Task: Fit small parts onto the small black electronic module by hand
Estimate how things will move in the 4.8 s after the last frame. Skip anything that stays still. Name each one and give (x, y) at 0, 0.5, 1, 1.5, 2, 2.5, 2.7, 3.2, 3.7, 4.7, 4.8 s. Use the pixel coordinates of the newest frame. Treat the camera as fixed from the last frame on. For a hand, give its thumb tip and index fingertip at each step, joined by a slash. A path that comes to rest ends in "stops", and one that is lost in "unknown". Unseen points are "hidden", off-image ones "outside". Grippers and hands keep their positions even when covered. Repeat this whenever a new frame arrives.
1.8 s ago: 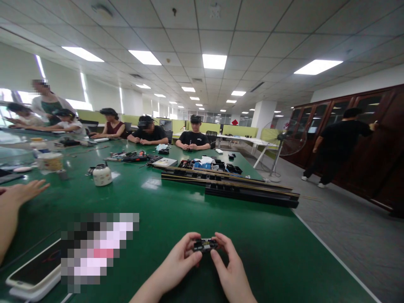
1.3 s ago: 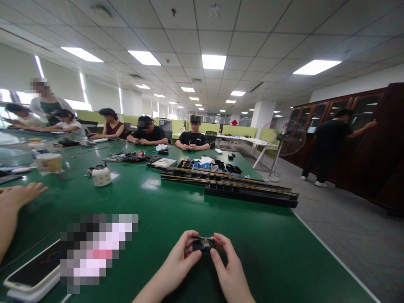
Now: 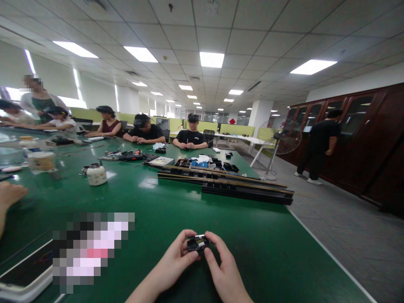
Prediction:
small gray metallic part: (201, 244) (201, 247) (201, 246) (220, 235) (238, 228) (239, 228) (225, 234) (202, 245) (201, 245) stops
left hand: (199, 253)/(197, 237) (201, 256)/(199, 238) (200, 254)/(198, 239) (199, 249)/(195, 236) (196, 251)/(193, 236) (195, 253)/(194, 238) (197, 252)/(195, 238) (198, 256)/(197, 241) (200, 254)/(197, 244) (197, 244)/(196, 238) (197, 244)/(196, 238)
right hand: (208, 250)/(206, 235) (205, 253)/(201, 244) (205, 253)/(200, 243) (220, 239)/(219, 229) (239, 231)/(241, 222) (239, 233)/(241, 221) (224, 238)/(224, 228) (205, 252)/(202, 243) (204, 256)/(199, 249) (205, 253)/(203, 241) (204, 254)/(202, 241)

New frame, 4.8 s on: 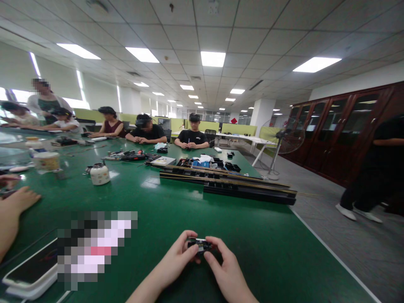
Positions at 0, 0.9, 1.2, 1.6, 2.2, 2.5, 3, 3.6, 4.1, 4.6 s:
left hand: (199, 244)/(198, 238) (202, 250)/(200, 236) (201, 250)/(199, 240) (201, 251)/(200, 240) (201, 253)/(199, 239) (200, 249)/(199, 237) (201, 251)/(199, 238) stops

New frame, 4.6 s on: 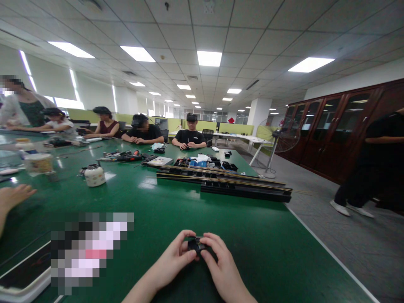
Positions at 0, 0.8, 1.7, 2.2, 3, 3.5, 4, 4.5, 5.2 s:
small gray metallic part: (201, 245) (216, 234) (236, 228) (208, 240) (202, 246) (200, 248) hidden hidden (199, 246)
right hand: (203, 251)/(199, 243) (218, 238)/(214, 230) (235, 232)/(235, 223) (209, 246)/(206, 236) (204, 251)/(199, 245) (203, 253)/(198, 245) (203, 254)/(198, 246) (204, 253)/(198, 245) (204, 256)/(198, 242)

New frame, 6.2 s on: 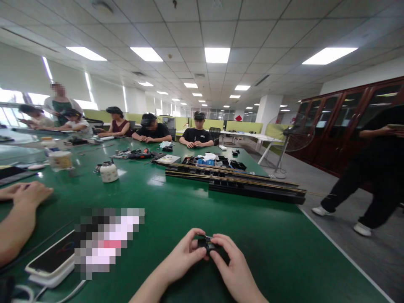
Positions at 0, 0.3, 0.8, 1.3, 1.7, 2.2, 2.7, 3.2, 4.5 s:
small gray metallic part: (210, 245) (217, 239) (234, 230) (245, 227) (223, 237) (213, 242) stops
right hand: (214, 252)/(210, 244) (219, 244)/(216, 236) (234, 235)/(234, 225) (243, 232)/(246, 221) (225, 242)/(223, 232) (214, 248)/(211, 241) (214, 254)/(211, 234) (218, 247)/(216, 233) (219, 244)/(217, 233)

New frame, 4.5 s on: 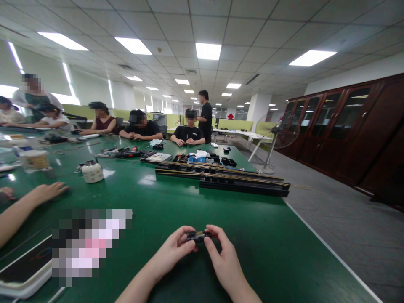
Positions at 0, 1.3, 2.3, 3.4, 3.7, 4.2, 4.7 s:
small gray metallic part: (199, 235) (200, 238) (215, 227) (224, 222) (207, 234) (201, 238) (200, 242)
right hand: (207, 238)/(206, 228) (203, 242)/(200, 236) (216, 230)/(214, 223) (224, 227)/(223, 217) (209, 238)/(207, 229) (203, 243)/(200, 235) (203, 246)/(199, 241)

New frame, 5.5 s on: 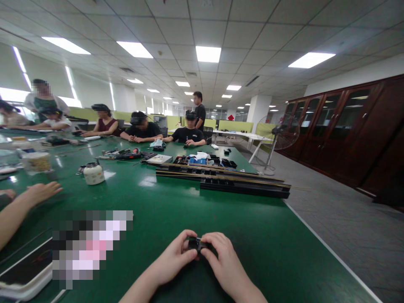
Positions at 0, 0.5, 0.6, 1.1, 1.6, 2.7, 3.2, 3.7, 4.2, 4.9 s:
right hand: (204, 249)/(199, 245) (204, 249)/(199, 246) (204, 250)/(198, 246) (206, 251)/(197, 245) (205, 251)/(198, 246) (206, 241)/(204, 233) (206, 240)/(203, 233) (203, 247)/(200, 240) (202, 247)/(198, 240) (208, 240)/(205, 234)

